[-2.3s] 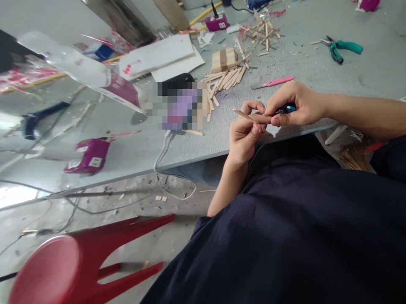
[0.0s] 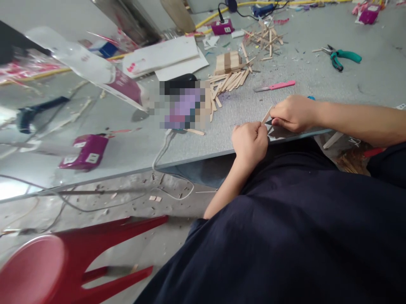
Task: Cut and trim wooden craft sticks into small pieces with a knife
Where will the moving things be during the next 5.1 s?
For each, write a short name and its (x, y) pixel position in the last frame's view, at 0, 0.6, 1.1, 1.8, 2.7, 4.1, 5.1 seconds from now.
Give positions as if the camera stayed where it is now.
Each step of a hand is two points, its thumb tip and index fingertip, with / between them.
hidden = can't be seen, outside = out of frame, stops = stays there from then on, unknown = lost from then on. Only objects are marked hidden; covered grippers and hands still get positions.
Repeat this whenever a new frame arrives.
right hand: (266, 123)/(274, 123) (267, 123)/(275, 124) (268, 122)/(276, 125) (267, 123)/(277, 125) (262, 121)/(270, 115) stops

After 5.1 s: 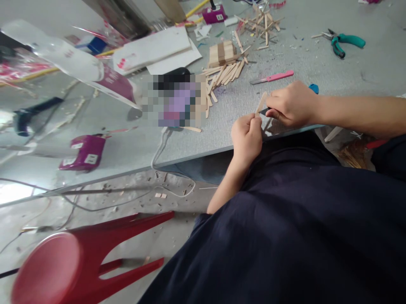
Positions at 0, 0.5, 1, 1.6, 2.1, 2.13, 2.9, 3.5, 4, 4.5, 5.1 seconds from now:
wooden craft stick: (259, 106) (261, 106) (259, 117) (257, 89) (266, 116) (265, 118) (259, 140) (272, 123) (280, 119) stops
blue utility knife: (292, 103) (283, 91) (284, 109) (294, 95) (298, 139) (298, 140) (294, 154) (293, 143) (299, 144) stops
left hand: (259, 115)/(251, 132) (259, 119)/(250, 134) (264, 117)/(260, 135) (257, 123)/(269, 126) (260, 143)/(266, 121) (260, 144)/(266, 121) (269, 149)/(279, 123) (273, 137)/(277, 136) (260, 133)/(279, 136) (268, 139)/(282, 133) (270, 139)/(282, 135)
right hand: (261, 115)/(269, 109) (261, 94)/(266, 90) (266, 117)/(268, 118) (267, 107)/(276, 109) (275, 138)/(281, 147) (276, 139)/(281, 147) (274, 150)/(282, 158) (273, 142)/(282, 148) (274, 145)/(282, 150) (272, 147)/(285, 151) (269, 149)/(281, 151)

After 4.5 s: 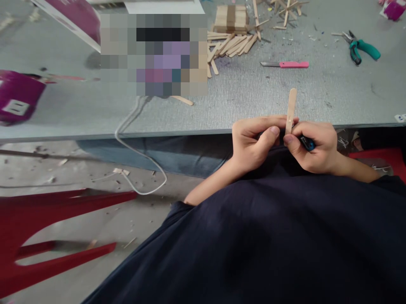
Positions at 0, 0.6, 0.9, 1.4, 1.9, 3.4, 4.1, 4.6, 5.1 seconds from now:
wooden craft stick: (291, 114) (291, 113) (289, 114) (277, 109) (273, 117) (272, 118) (273, 116) (272, 113) (270, 114)
blue utility knife: (307, 143) (306, 143) (303, 137) (299, 107) (297, 99) (295, 101) (297, 86) (278, 53) (279, 47)
left hand: (281, 130)/(293, 128) (283, 131)/(291, 129) (290, 124)/(282, 129) (269, 114)/(272, 116) (264, 116)/(264, 111) (269, 129)/(266, 125) (271, 127)/(266, 125) (268, 130)/(267, 125) (265, 128)/(264, 123)
right hand: (278, 141)/(289, 147) (276, 142)/(285, 146) (270, 140)/(284, 141) (283, 114)/(285, 105) (277, 113)/(279, 103) (277, 114)/(283, 114) (276, 111)/(283, 107) (268, 85)/(272, 89) (279, 66)/(274, 22)

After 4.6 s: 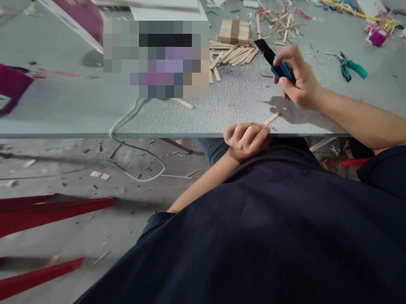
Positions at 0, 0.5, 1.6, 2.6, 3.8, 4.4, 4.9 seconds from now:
blue utility knife: (279, 68) (279, 62) (242, 92) (277, 61) (270, 64) (268, 62) (266, 61)
left hand: (265, 136)/(264, 132) (262, 135)/(262, 130) (261, 134)/(264, 129) (261, 139)/(255, 137) (269, 138)/(266, 132) stops
right hand: (269, 95)/(272, 98) (279, 78)/(276, 41) (249, 98)/(252, 91) (238, 38)/(269, 77) (226, 9)/(266, 64) (243, 50)/(264, 64) (236, 52)/(263, 64)

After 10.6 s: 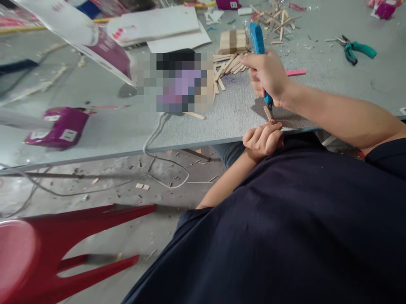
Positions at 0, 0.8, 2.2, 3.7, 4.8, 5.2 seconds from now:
wooden craft stick: (269, 116) (270, 113) (293, 109) (278, 77) (259, 82) (252, 78)
blue utility knife: (262, 64) (268, 58) (347, 64) outside (284, 21) (277, 73)
left hand: (282, 137)/(277, 133) (282, 135)/(277, 133) (307, 121)/(297, 138) (281, 80)/(277, 98) (268, 99)/(263, 101) (264, 84)/(257, 97)
right hand: (239, 53)/(258, 65) (225, 10)/(266, 59) outside/(367, 45) unknown

